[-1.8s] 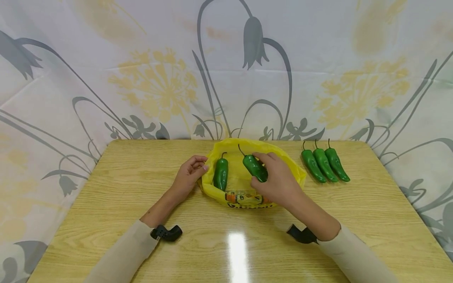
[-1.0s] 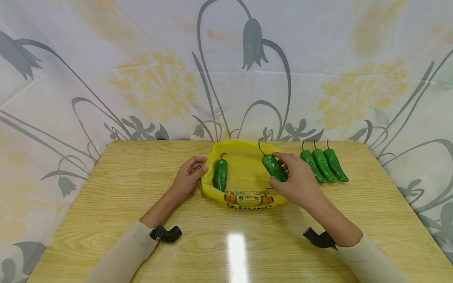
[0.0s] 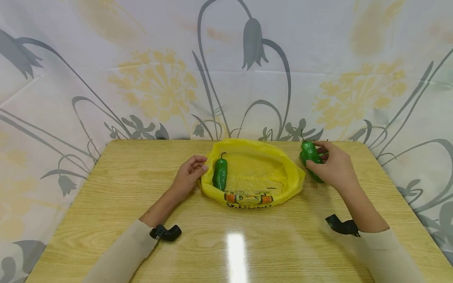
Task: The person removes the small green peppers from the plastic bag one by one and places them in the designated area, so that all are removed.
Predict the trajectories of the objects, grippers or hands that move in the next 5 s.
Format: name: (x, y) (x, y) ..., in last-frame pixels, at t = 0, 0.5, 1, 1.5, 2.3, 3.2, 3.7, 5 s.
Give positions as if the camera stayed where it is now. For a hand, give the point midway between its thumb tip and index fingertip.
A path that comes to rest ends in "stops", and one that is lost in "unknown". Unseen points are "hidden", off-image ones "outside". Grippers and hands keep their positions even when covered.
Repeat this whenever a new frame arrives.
green pepper: (311, 156) (329, 153) (343, 154) (346, 159) (345, 164) stops
right hand: (310, 152) (328, 148) (342, 147) (346, 152) (345, 156) (341, 148) (324, 146) (261, 160)

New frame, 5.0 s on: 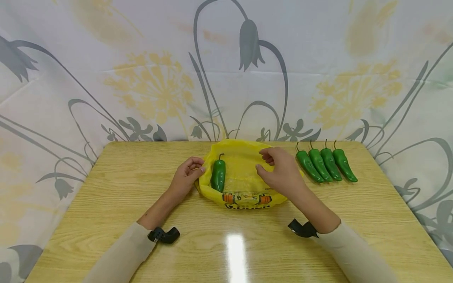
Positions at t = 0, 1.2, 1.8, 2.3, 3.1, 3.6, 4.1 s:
green pepper: (218, 175) (218, 175) (216, 177) (225, 177) (230, 174) (236, 167) (251, 161)
right hand: (259, 160) (225, 170) (220, 172) (225, 175) (231, 176) (236, 169) (249, 162)

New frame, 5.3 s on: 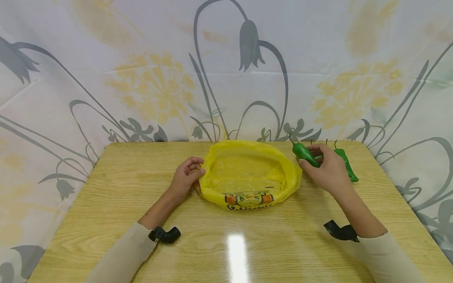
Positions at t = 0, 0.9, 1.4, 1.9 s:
green pepper: (306, 156) (339, 152) (353, 154) (358, 159)
right hand: (305, 154) (339, 149) (353, 150) (359, 156)

